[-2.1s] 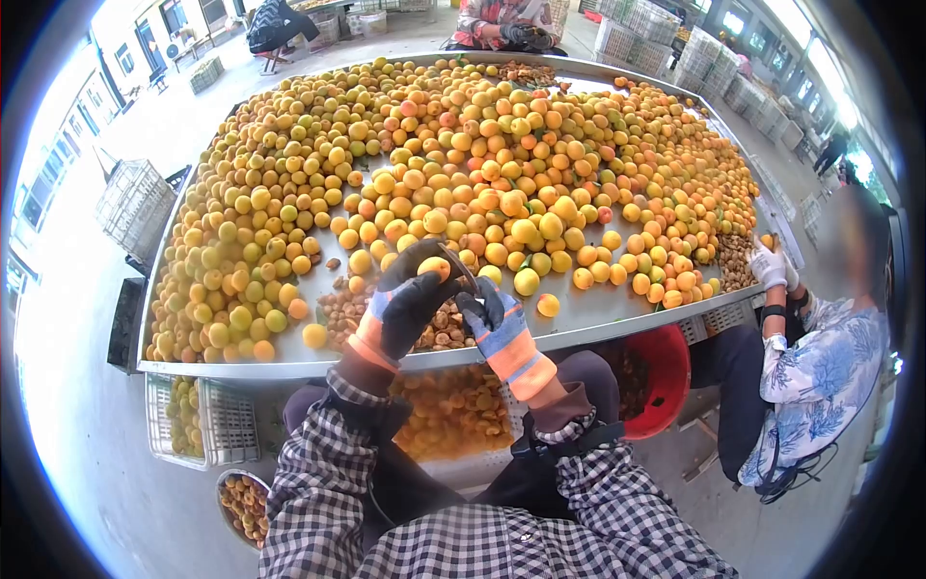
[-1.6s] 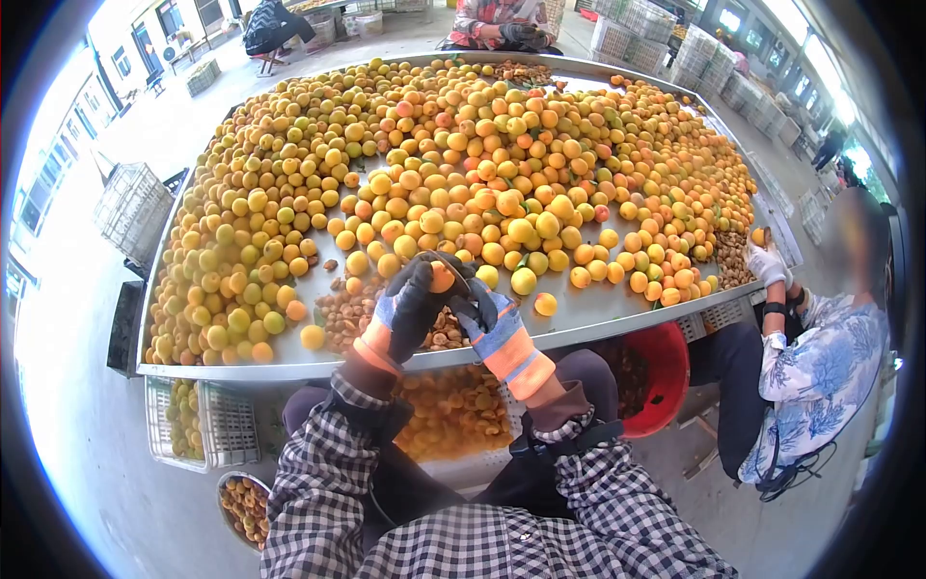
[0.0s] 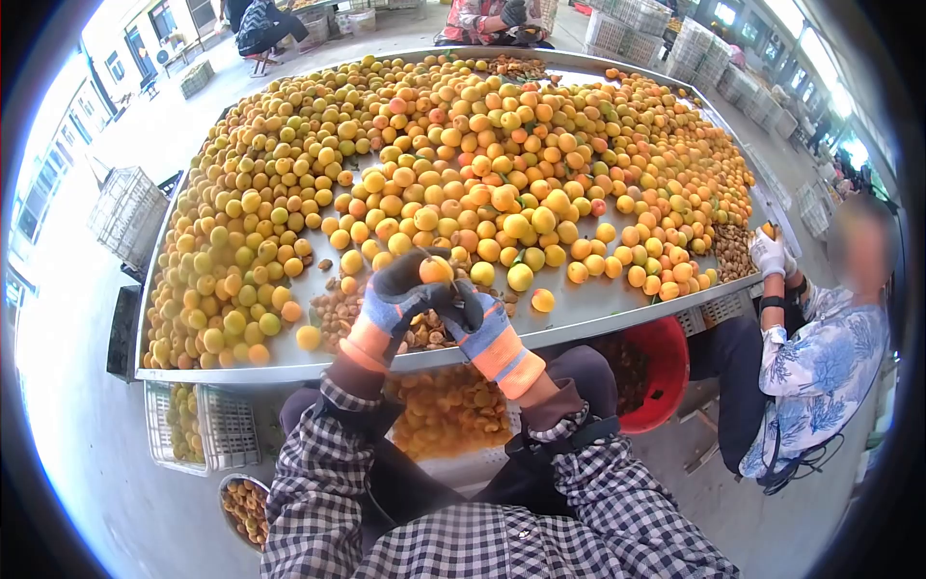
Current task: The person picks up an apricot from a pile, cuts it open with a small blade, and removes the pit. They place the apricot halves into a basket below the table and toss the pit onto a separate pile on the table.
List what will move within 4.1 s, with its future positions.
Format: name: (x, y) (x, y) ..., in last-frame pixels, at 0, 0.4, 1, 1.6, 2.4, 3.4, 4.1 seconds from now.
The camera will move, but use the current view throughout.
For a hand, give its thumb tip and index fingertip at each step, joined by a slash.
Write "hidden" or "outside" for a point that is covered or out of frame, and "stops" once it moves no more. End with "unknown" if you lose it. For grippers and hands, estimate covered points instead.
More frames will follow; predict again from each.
small curved knife: (453, 284) (457, 286) (454, 275) (458, 273) (459, 276) (468, 270) (487, 265)
left hand: (439, 282)/(445, 256) (431, 268)/(449, 257) (448, 281)/(446, 252) (442, 266)/(466, 269) (445, 271)/(456, 271) (448, 277)/(445, 260) (442, 275)/(443, 263)
right hand: (441, 312)/(441, 289) (438, 308)/(444, 287) (442, 308)/(446, 286) (446, 301)/(457, 275) (441, 303)/(461, 261) (449, 298)/(456, 266) (472, 287)/(473, 265)

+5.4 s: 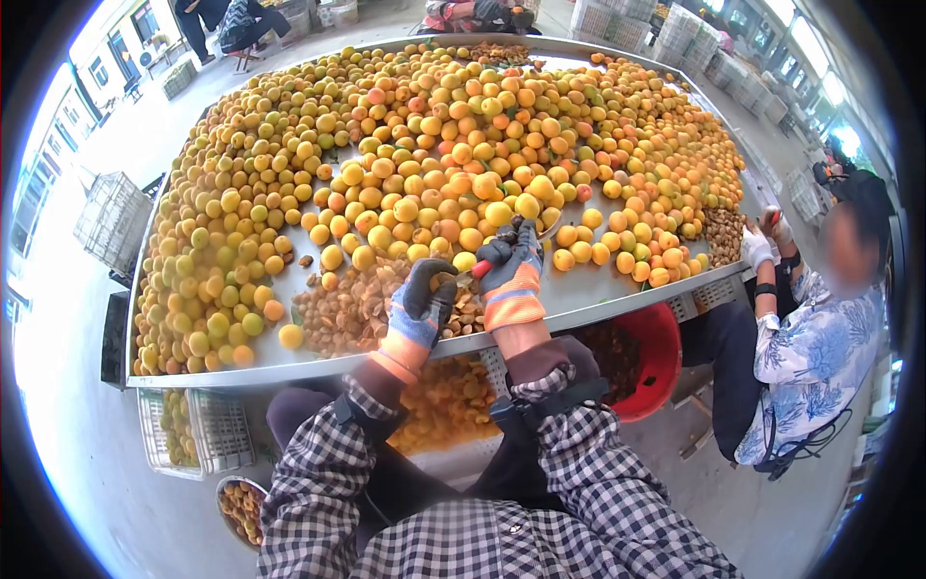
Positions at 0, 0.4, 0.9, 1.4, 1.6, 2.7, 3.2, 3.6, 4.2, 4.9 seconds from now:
small curved knife: (530, 243) (496, 213) (429, 259) (425, 270) (429, 268) (522, 260) (455, 262) (433, 268) (435, 265) (427, 279)
yellow-orange apricot: (441, 279) (411, 269) (407, 261) (406, 262) (406, 265) hidden hidden hidden hidden hidden
red-blushed apricot: (526, 291) (526, 291) (526, 291) (526, 291) (526, 291) (512, 285) (413, 269) (410, 264) (410, 264) (400, 269)
left hand: (454, 285)/(449, 273) (392, 249)/(408, 251) (401, 255)/(402, 250) (396, 256)/(404, 250) (397, 261)/(403, 252) (459, 327)/(467, 311) (425, 277)/(417, 249) (419, 273)/(414, 244) (415, 282)/(409, 245) (419, 286)/(401, 249)
right hand: (530, 218)/(519, 219) (467, 230)/(467, 233) (406, 293)/(423, 270) (411, 290)/(423, 271) (417, 286)/(425, 266) (512, 286)/(525, 270) (441, 282)/(444, 260) (437, 300)/(437, 277) (435, 297)/(437, 273) (429, 305)/(428, 278)

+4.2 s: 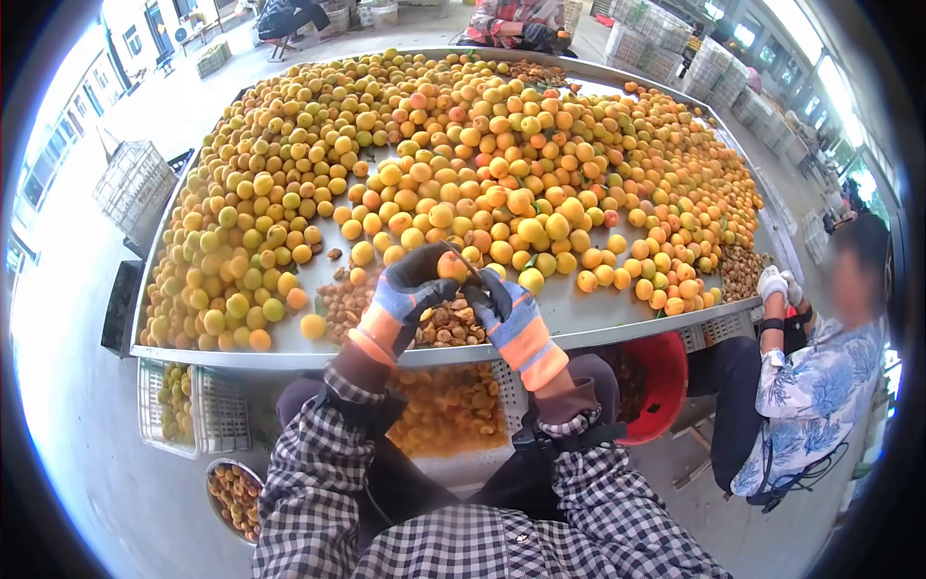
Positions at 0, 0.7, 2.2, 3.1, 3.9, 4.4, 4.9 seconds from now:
left hand: (454, 285)/(450, 248) (456, 289)/(441, 251) (452, 268)/(466, 253) (448, 254)/(476, 261) (453, 260)/(462, 261) (474, 281)/(467, 246) (471, 289)/(460, 267)
right hand: (469, 302)/(472, 279) (462, 309)/(464, 283) (459, 305)/(462, 281) (450, 300)/(463, 285) (458, 303)/(477, 271) (466, 302)/(479, 249) (461, 303)/(463, 263)

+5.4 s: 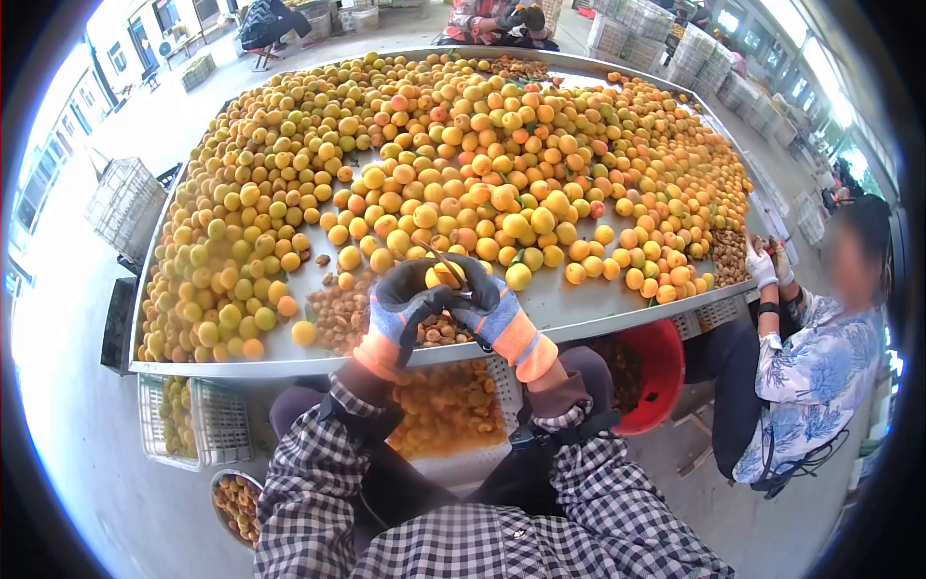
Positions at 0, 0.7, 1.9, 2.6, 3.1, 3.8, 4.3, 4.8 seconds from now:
small curved knife: (454, 274) (480, 263) (544, 238) (555, 245) (540, 239) (582, 219) (603, 222) (562, 259)
red-blushed apricot: (444, 275) (443, 267) (444, 290) (462, 306) hidden hidden hidden hidden
left hand: (446, 291)/(441, 267) (425, 284)/(429, 240) (450, 300)/(458, 274) (475, 317)/(475, 296) (466, 318)/(470, 296) (426, 288)/(424, 274) (486, 383)/(496, 375) (483, 406)/(474, 411)
right hand: (446, 305)/(442, 258) (461, 290)/(457, 256) (513, 232)/(510, 225) (532, 238)/(515, 221) (522, 232)/(508, 233) (564, 224)/(569, 215) (601, 233)/(604, 221) (557, 273)/(560, 256)

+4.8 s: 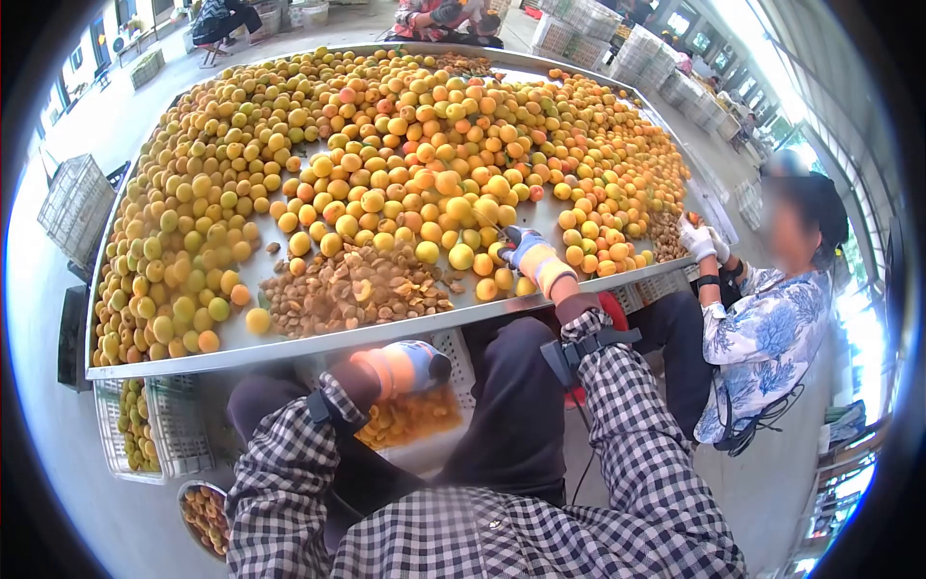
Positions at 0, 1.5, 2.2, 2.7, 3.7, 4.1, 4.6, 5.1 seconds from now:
small curved knife: (505, 237) (400, 250) (394, 257) (397, 250) (397, 246) (398, 247) (408, 241) (407, 240)
red-orange apricot: hidden (370, 240) (375, 244) (382, 233) (386, 238) (382, 234) (394, 228) (394, 230)
left hand: (442, 377)/(432, 384) (390, 254)/(376, 220) (396, 259)/(382, 228) (385, 238)/(389, 226) (389, 241)/(392, 225) (387, 236)/(392, 226) (379, 223)/(401, 226) (392, 238)/(402, 230)
right hand: (501, 250)/(503, 235) (405, 275)/(406, 250) (395, 286)/(389, 269) (395, 285)/(402, 251) (394, 279)/(392, 257) (390, 278)/(393, 252) (400, 265)/(412, 238) (399, 270)/(406, 228)

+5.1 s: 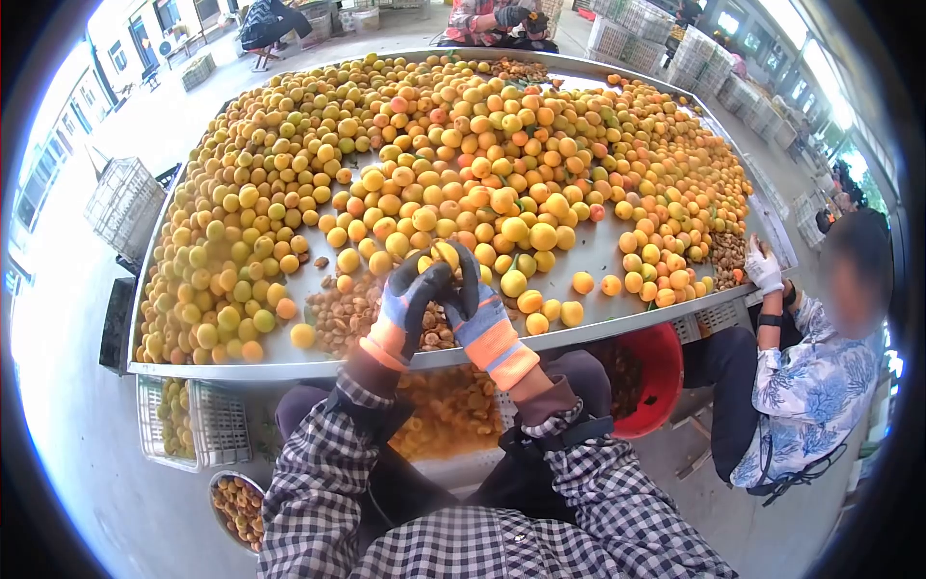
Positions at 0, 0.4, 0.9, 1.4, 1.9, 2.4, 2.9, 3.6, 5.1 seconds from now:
small curved knife: (454, 269) (463, 268) (540, 239) (547, 231) (528, 226) (450, 260) (522, 255) (526, 236) (433, 275)
red-orange apricot: (440, 259) (438, 268) (434, 287) (439, 289) (417, 265) (419, 265) hidden hidden hidden
yellow-green apricot: hidden hidden hidden hidden hidden hidden hidden (488, 250) (405, 271)
left hand: (436, 271)/(449, 260) (421, 277)/(437, 247) (436, 280)/(445, 269) (452, 291)/(450, 273) (425, 264)/(419, 255) (424, 265)/(417, 251) (465, 368)/(472, 354) (445, 293)/(440, 267) (412, 283)/(411, 246)
right hand: (445, 299)/(454, 256) (456, 298)/(452, 256) (500, 247)/(498, 226) (533, 214)/(521, 202) (506, 222)/(498, 213) (424, 281)/(429, 276) (498, 269)/(504, 257) (492, 270)/(498, 226) (441, 311)/(439, 279)

